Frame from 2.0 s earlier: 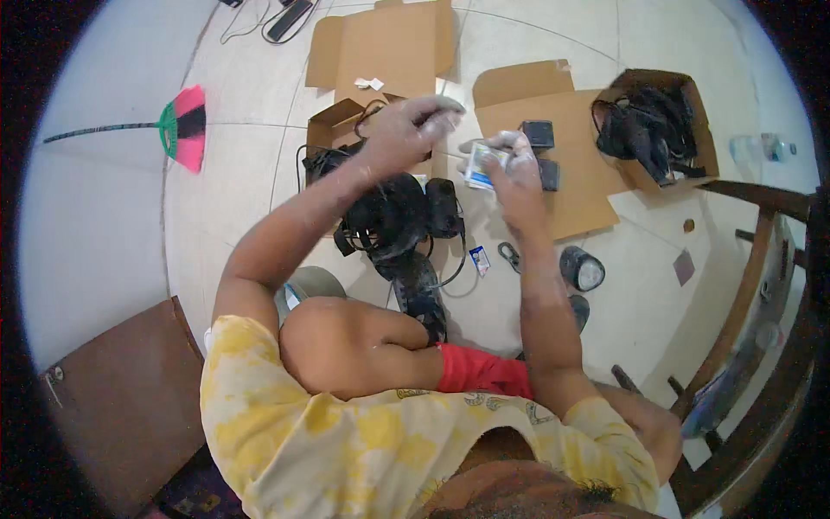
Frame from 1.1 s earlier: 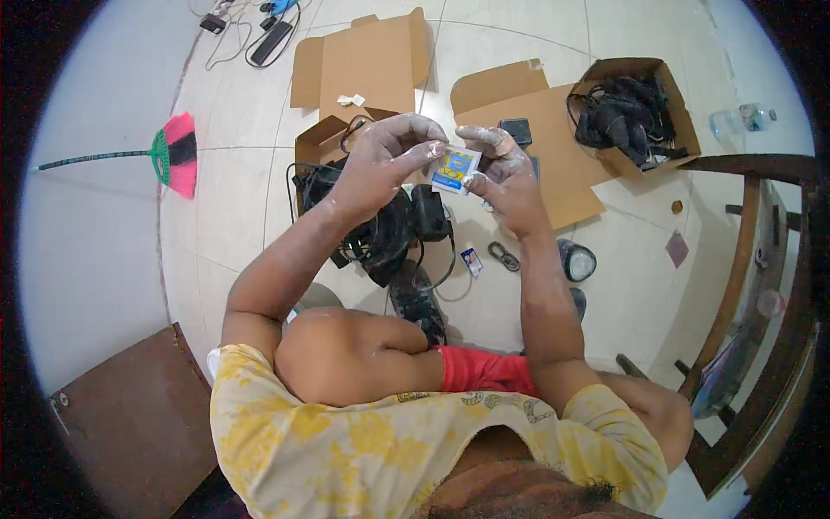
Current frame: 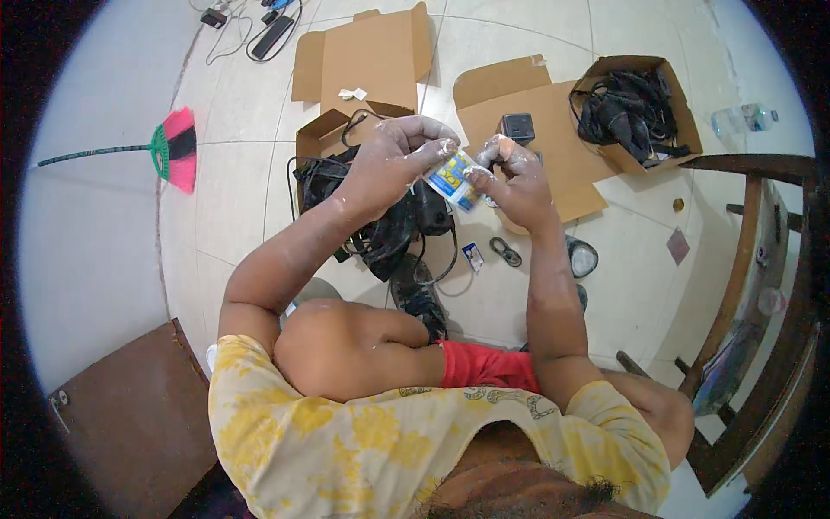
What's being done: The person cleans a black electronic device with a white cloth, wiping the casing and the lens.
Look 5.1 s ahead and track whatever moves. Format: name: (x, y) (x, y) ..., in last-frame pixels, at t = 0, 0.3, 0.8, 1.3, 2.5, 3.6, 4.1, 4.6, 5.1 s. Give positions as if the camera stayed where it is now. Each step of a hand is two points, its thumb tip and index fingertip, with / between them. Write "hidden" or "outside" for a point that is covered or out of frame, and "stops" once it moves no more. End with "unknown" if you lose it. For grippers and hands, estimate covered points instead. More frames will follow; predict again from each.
blue, yellow and white wipe sachet: (455, 180) (468, 190) (463, 171) (457, 165) (460, 172) (460, 156) (459, 156) (489, 162) (468, 190)
left hand: (451, 148)/(454, 147) (453, 157)/(451, 151) (446, 159)/(450, 148) (446, 145)/(447, 144) (448, 145)/(447, 143) (447, 152)/(444, 134) (441, 143)/(453, 140) (407, 112)/(420, 95) (429, 162)/(459, 156)
right hand: (466, 178)/(478, 169) (465, 170)/(470, 162) (466, 168)/(472, 158) (463, 168)/(471, 158) (466, 161)/(469, 153) (462, 159)/(474, 150) (470, 177)/(472, 173) (467, 201)/(474, 204) (467, 177)/(477, 167)

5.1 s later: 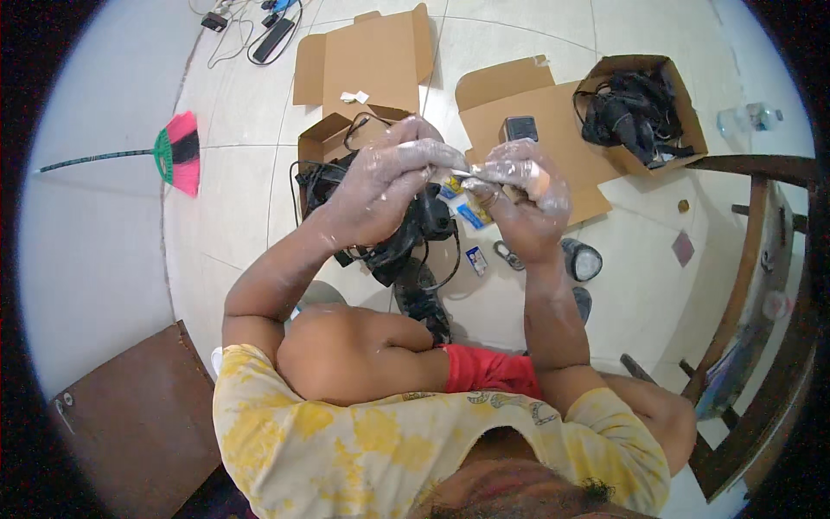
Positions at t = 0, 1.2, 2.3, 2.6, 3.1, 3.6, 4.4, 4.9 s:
blue, yellow and white wipe sachet: (469, 197) (477, 151) (480, 125) stops
white cleaning cloth: hidden (436, 141) (450, 152) (463, 153) (451, 150) (452, 155) (454, 154) (449, 150)
left hand: (429, 169)/(459, 163) (437, 139)/(441, 145) (441, 150)/(430, 126) (439, 150)/(432, 120) (418, 136)/(424, 121) (425, 147)/(438, 138) (443, 149)/(456, 150) (437, 148)/(443, 149)
right hand: (468, 184)/(478, 173) (481, 145)/(491, 134) (456, 163)/(462, 152) (483, 150)/(481, 145) (481, 144)/(484, 135) (477, 157)/(475, 143) (472, 146)/(481, 130) (472, 152)/(482, 134)

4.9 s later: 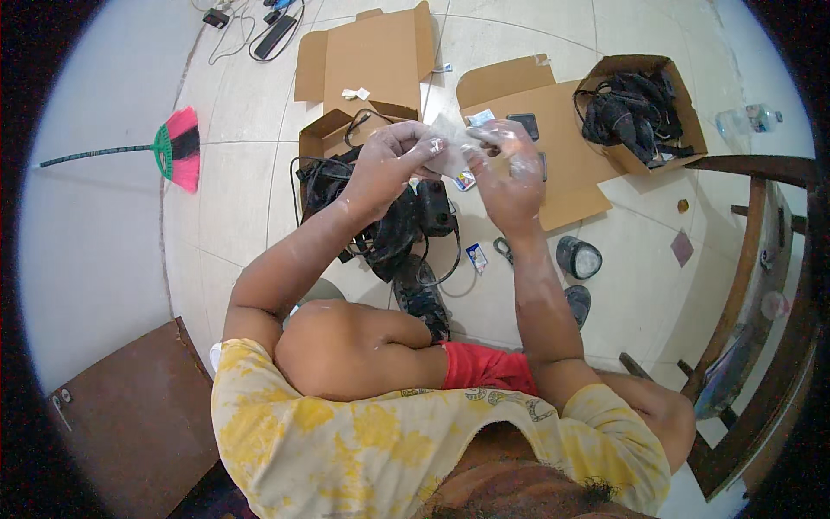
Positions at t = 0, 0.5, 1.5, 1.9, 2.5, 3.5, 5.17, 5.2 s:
white cleaning cloth: (450, 145) (464, 157) (417, 145) (434, 168) (422, 177) (420, 169) (405, 143) (418, 156)
black dual-lens electronic device: (434, 208) (434, 208) (433, 201) (427, 202) (418, 202) (421, 195) (423, 185) (425, 187)
left hand: (438, 144)/(444, 144) (443, 163)/(454, 157) (408, 157)/(414, 149) (413, 176)/(422, 168) (402, 198)/(414, 170) (412, 212)/(414, 164) (379, 152)/(384, 144) (388, 163)/(395, 156)
right hand: (472, 148)/(483, 130) (494, 136)/(494, 130) (453, 186)/(432, 190) (449, 181)/(424, 180) (436, 179)/(416, 168) (434, 175)/(421, 159) (442, 171)/(426, 149) (443, 170)/(426, 149)

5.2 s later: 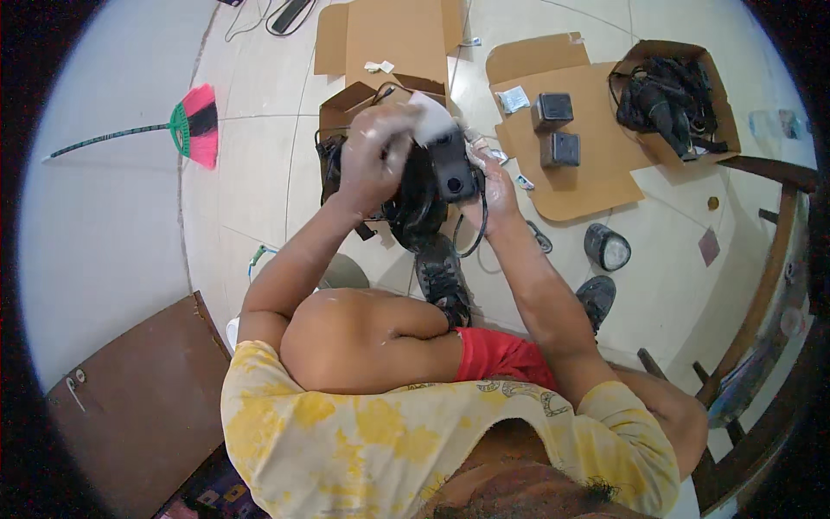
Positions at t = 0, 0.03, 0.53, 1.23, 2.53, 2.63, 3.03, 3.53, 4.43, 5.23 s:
white cleaning cloth: (432, 118) (446, 132) (454, 154) (447, 169) (477, 188) (476, 184) (473, 183) (475, 181) (478, 173) (445, 137)
black dual-lens electronic device: (450, 163) (452, 166) (455, 166) (458, 157) (467, 150) (465, 147) (464, 147) (464, 148) (477, 144) (473, 147)
left hand: (403, 127)/(409, 119) (413, 139)/(420, 132) (423, 163)/(432, 162) (419, 174)/(424, 175) (446, 197)/(453, 195) (447, 195)/(454, 194) (446, 188)/(455, 187) (445, 190)/(453, 190) (444, 177)/(453, 177) (412, 134)/(421, 130)
right hand: (471, 149)/(454, 125) (471, 148)/(454, 125) (474, 146)/(455, 121) (478, 143)/(460, 119) (488, 137)/(471, 127) (487, 136)/(469, 129) (486, 135)/(468, 133) (486, 134)/(462, 130) (494, 130)/(478, 117) (494, 131)/(478, 116)

